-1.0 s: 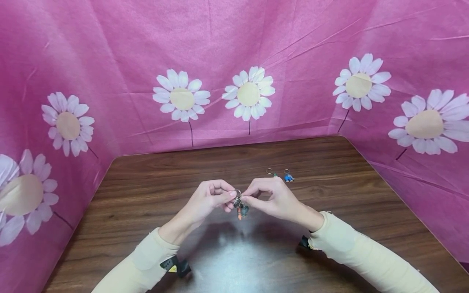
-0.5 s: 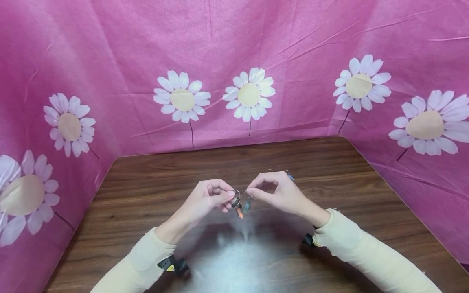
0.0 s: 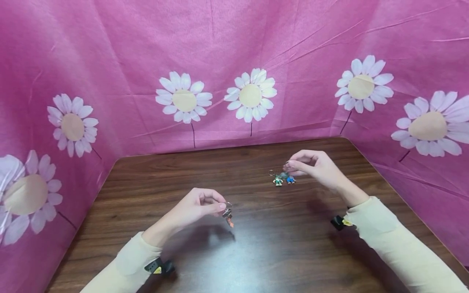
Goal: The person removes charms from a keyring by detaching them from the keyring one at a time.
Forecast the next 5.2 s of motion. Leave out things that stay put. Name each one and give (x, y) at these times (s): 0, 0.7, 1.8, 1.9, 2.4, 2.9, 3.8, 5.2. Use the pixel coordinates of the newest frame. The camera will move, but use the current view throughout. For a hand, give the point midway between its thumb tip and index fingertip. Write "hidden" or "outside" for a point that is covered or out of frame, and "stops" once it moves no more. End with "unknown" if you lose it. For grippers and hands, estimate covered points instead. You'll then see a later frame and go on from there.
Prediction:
metal keyring with key: (228, 212) (224, 219) (232, 213) (232, 213) (238, 213) (242, 211) (244, 196) (243, 201)
dark green figure charm: (284, 175) (305, 181) (302, 177) stops
orange and blue figure charm: (231, 222) (229, 230) (235, 225) (237, 225) (241, 225) (245, 223) (249, 210) (254, 208)
left hand: (230, 209) (226, 217) (233, 211) (234, 211) (240, 211) (244, 208) (244, 193) (245, 200)
right hand: (295, 164) (312, 169) (302, 169) (302, 168) (303, 167) (303, 166) (252, 202) (254, 199)

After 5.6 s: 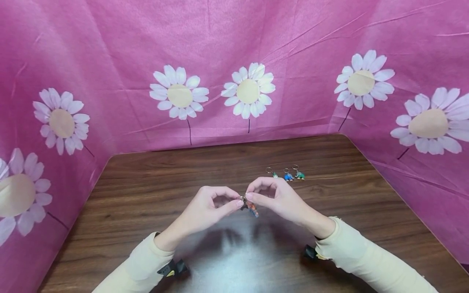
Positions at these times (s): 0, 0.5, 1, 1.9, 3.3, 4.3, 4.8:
left hand: (246, 205) (247, 204) (246, 206) (243, 197) (248, 208) (244, 198) (242, 194)

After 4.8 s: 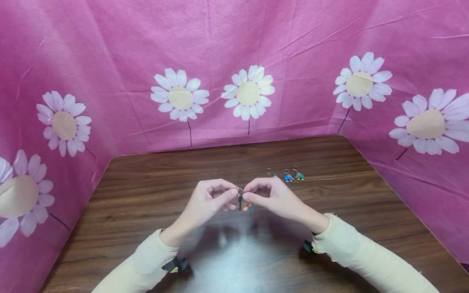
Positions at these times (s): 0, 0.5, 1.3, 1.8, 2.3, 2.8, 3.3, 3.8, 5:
orange and blue figure charm: (247, 206) (254, 205) (253, 208) (253, 211) (259, 206) (256, 206) (256, 205) (257, 205) (260, 203)
left hand: (242, 194) (244, 201) (245, 203) (241, 197) (246, 203) (244, 200) (241, 195) stops

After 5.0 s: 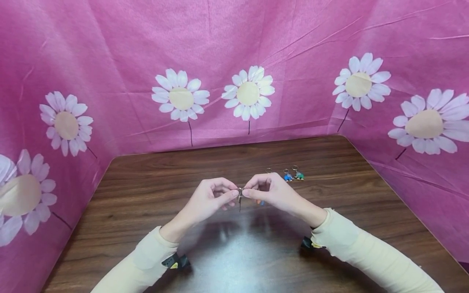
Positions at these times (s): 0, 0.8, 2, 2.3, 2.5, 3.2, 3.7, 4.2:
metal keyring with key: (240, 196) (238, 193) (213, 197) (205, 193) (200, 189) stops
orange and blue figure charm: (260, 202) (256, 201) (254, 188) (254, 186) stops
left hand: (242, 194) (239, 189) (215, 194) (207, 188) (205, 184) stops
right hand: (249, 194) (248, 195) (253, 178) (253, 175) (255, 175) (255, 173) stops

